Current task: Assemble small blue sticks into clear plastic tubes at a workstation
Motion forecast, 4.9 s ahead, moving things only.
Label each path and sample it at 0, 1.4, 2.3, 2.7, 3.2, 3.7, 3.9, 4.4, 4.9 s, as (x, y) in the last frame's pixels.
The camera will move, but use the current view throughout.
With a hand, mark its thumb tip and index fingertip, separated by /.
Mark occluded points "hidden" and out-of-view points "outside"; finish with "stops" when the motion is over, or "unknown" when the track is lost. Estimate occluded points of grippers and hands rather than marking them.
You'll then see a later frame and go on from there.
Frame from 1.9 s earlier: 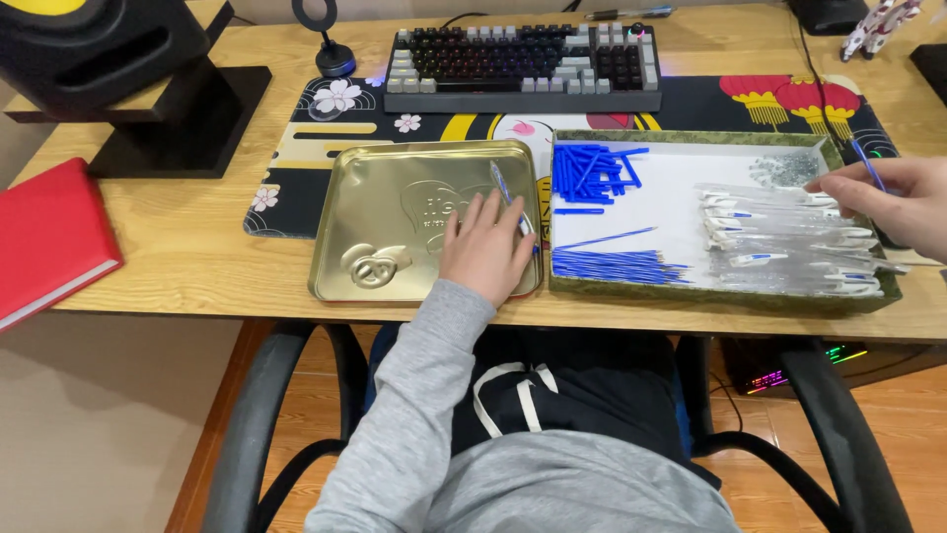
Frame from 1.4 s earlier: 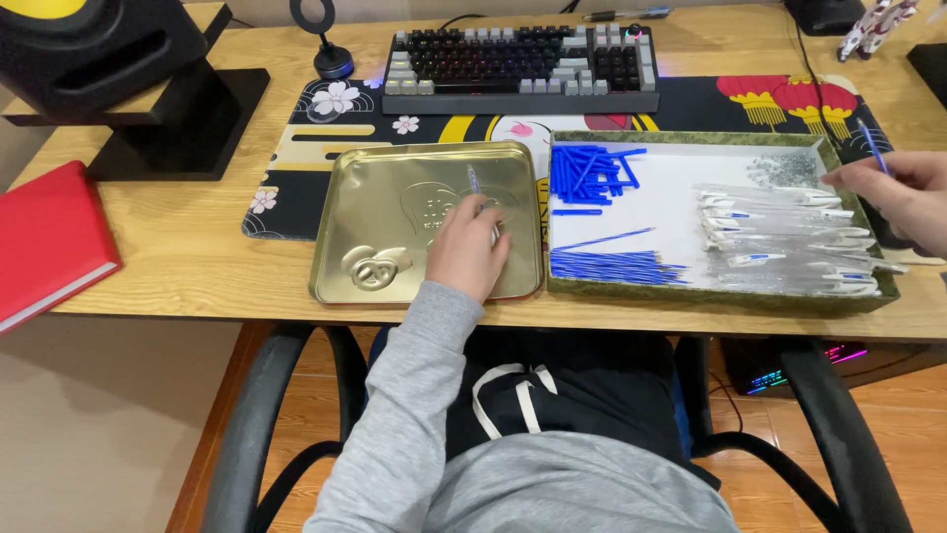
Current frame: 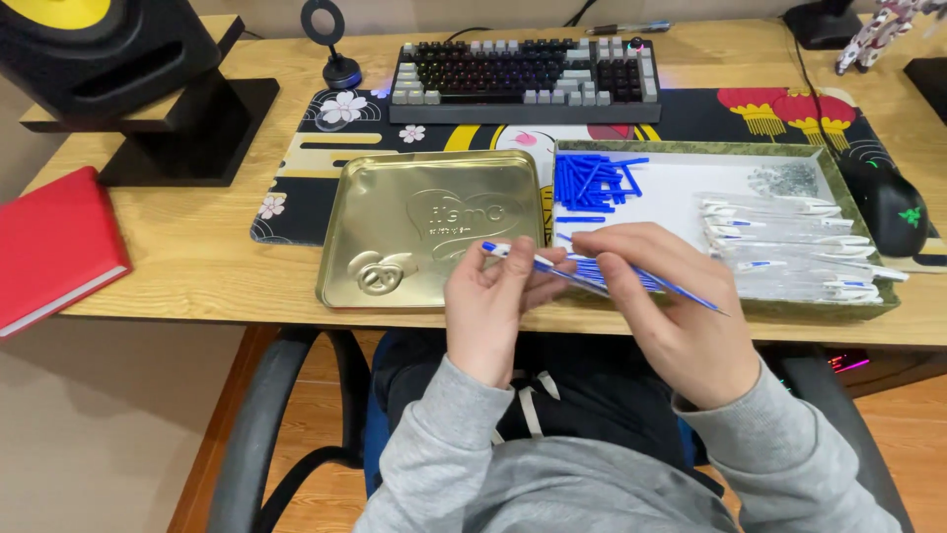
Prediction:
clear pen tube with white clip: (547, 268) (585, 302) (594, 324) (590, 319) (590, 324) (590, 324) (584, 302) (606, 182) (777, 65)
thin blue ink refill: (645, 274) (662, 215) (689, 151) (639, 160) (626, 172) (633, 159) (615, 205) (662, 187) (870, 69)
short blue plunger stick: (506, 252) (594, 253) (634, 160) hidden hidden hidden hidden hidden hidden
thin blue ink refill: hidden hidden hidden hidden hidden hidden (588, 313) (600, 197) (614, 218)
left hand: (527, 240)/(526, 250) (603, 287)/(591, 274) (611, 308)/(613, 300) (608, 308)/(611, 300) (609, 309)/(613, 300) (607, 310)/(608, 295) (576, 279)/(565, 229) (576, 272)/(590, 262) (588, 277)/(601, 279)
right hand: (604, 259)/(575, 244) (629, 231)/(593, 236) (632, 181)/(624, 178) (640, 195)/(652, 171) (616, 189)/(635, 186) (618, 181)/(633, 178) (590, 224)/(584, 256) (591, 218)/(582, 216) (758, 82)/(742, 87)

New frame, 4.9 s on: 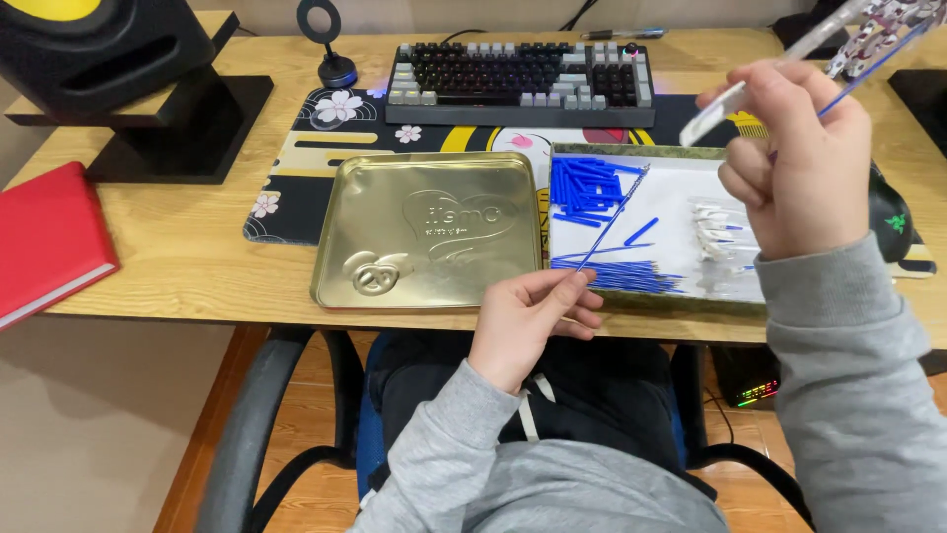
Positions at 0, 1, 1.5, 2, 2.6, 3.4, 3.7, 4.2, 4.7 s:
clear pen tube with white clip: (772, 73) (863, 98) (828, 159) (846, 165) (812, 164) hidden hidden hidden hidden
thin blue ink refill: (861, 78) (874, 74) (820, 134) (867, 138) (840, 160) (810, 160) (650, 211) (597, 251) (594, 262)
thin blue ink refill: (611, 221) (600, 253) (603, 252) (603, 252) (603, 252) (603, 252) (603, 252) hidden hidden
left hand: (585, 279)/(598, 281) (585, 279)/(584, 274) (588, 280)/(586, 267) (573, 282)/(576, 265) (564, 280)/(567, 261) (517, 257)/(519, 237) (486, 250)/(488, 228) (497, 260)/(501, 240) (546, 296)/(546, 262)
right hand: (754, 88)/(738, 93) (804, 116)/(831, 143) (784, 171)/(833, 195) (824, 152)/(819, 161) (803, 197)/(832, 154) (789, 174)/(782, 196) (664, 222)/(648, 217) (596, 267)/(593, 251) (596, 268)/(587, 259)

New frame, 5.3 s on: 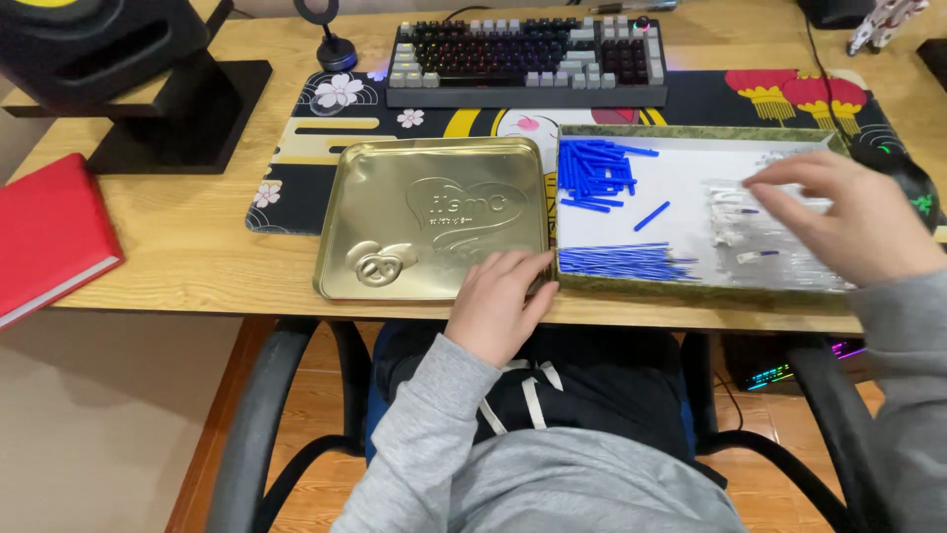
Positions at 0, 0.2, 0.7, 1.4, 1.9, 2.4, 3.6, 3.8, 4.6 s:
black computer mouse: (901, 182) (901, 182) (898, 165) (904, 178) (903, 178) (927, 197) stops
clear pen tube with white clip: hidden hidden hidden hidden hidden hidden (841, 245) (810, 201) (566, 219)
left hand: (553, 286)/(552, 256) (551, 283)/(553, 254) (558, 275)/(555, 245) (555, 278)/(554, 247) (553, 280)/(555, 247) (552, 281)/(555, 248) (553, 282)/(557, 249) (554, 276)/(555, 242) (552, 252)/(545, 237)
right hand: (756, 192)/(749, 189) (910, 163)/(893, 172) (868, 162)/(907, 122) (881, 184)/(904, 158) (880, 181)/(898, 156) (863, 211)/(860, 195) (825, 244)/(824, 237) (826, 199)/(828, 192) (756, 161)/(775, 168)

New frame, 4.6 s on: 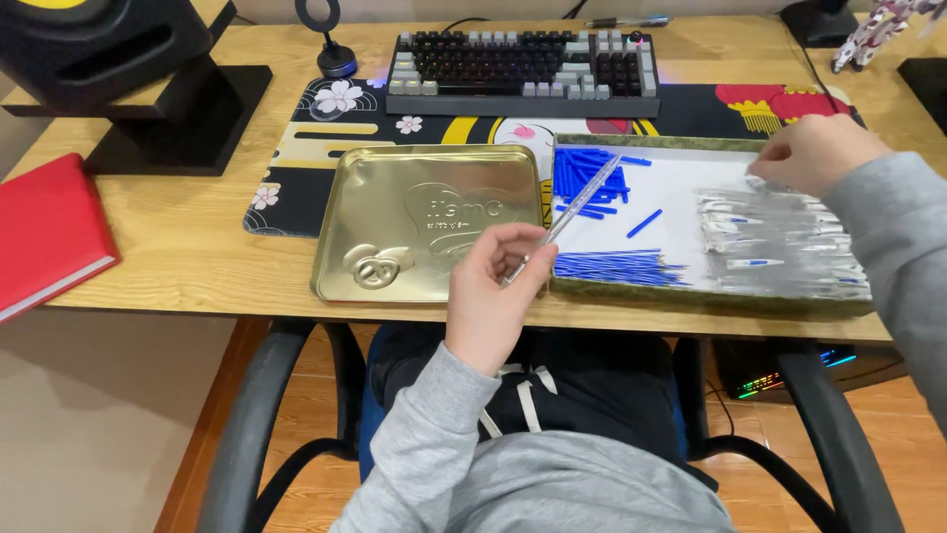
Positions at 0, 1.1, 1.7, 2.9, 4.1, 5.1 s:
clear pen tube with white clip: (564, 219) (554, 224) (583, 271) (571, 264) (546, 278) (542, 279)
thin blue ink refill: hidden hidden hidden (617, 265) (634, 213) hidden
left hand: (550, 251)/(543, 237) (533, 240)/(528, 231) (592, 282)/(589, 266) (577, 274)/(579, 254) (575, 269)/(574, 271) (572, 269)/(566, 246)
right hand: (747, 169)/(766, 176) (751, 176)/(769, 179) (697, 193)/(687, 182) (611, 264)/(609, 256) (673, 174)/(679, 160) (606, 188)/(598, 174)

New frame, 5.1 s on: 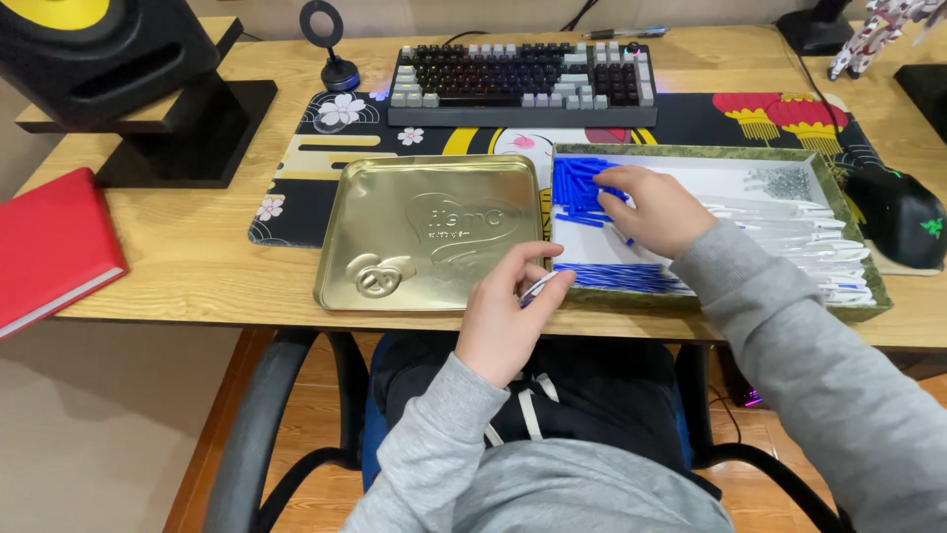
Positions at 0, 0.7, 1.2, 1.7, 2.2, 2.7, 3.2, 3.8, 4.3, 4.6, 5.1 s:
short blue plunger stick: hidden hidden hidden (613, 159) (596, 251) (589, 259) (594, 264) (582, 274) stops
left hand: (566, 279)/(560, 255) (568, 282)/(564, 259) (569, 286)/(570, 269) (566, 276)/(568, 266) (573, 278)/(574, 264) (571, 276)/(571, 263) (578, 278)/(577, 268) (583, 282)/(582, 271) stops
right hand: (601, 197)/(594, 183) (605, 197)/(600, 176) (605, 195)/(604, 181) (612, 186)/(613, 150) (600, 254)/(599, 223) (606, 251)/(596, 235) (607, 252)/(611, 239) (591, 282)/(593, 271) (591, 282)/(589, 275) stops

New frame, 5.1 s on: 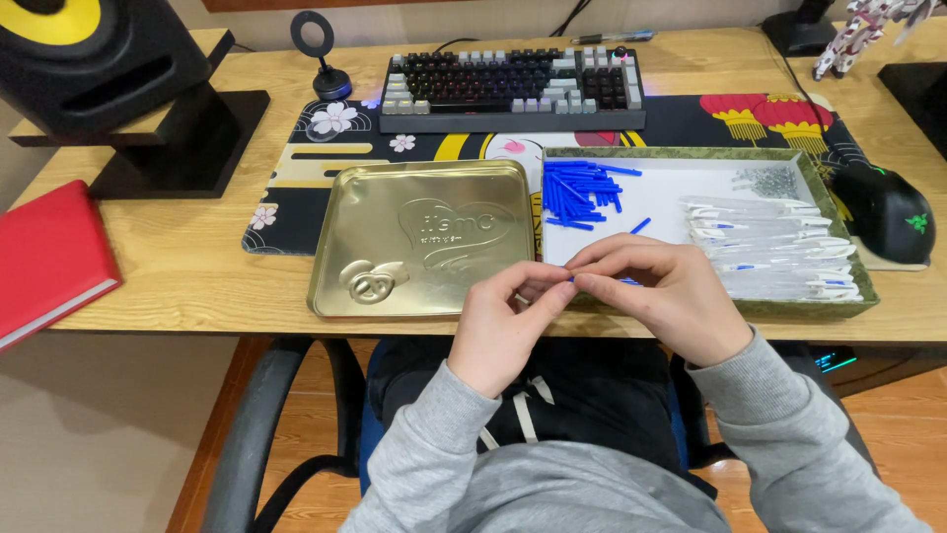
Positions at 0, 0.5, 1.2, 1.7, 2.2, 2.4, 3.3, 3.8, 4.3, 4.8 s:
clear pen tube with white clip: (533, 296) (536, 297) (527, 301) (508, 316) (513, 333) (518, 333) (451, 229) (406, 223) (352, 220) (338, 219)
short blue plunger stick: (571, 278) (574, 279) (542, 256) (526, 275) (510, 295) (501, 270) (469, 178) (410, 192) (359, 184) (341, 185)
left hand: (573, 286)/(572, 275) (577, 289)/(573, 276) (547, 261)/(554, 265) (510, 241)/(528, 288) (513, 248)/(522, 291) (514, 243)/(532, 283) (469, 217)/(466, 185) (411, 216)/(410, 206) (365, 210)/(364, 207) (344, 212)/(343, 204)
right hand: (581, 284)/(576, 278) (585, 289)/(580, 283) (595, 264)/(567, 251) (580, 282)/(555, 285) (580, 282)/(555, 286) (576, 285)/(551, 290) (550, 320)/(526, 325) (559, 324)/(533, 328) (566, 321)/(540, 323) (572, 318)/(545, 316)

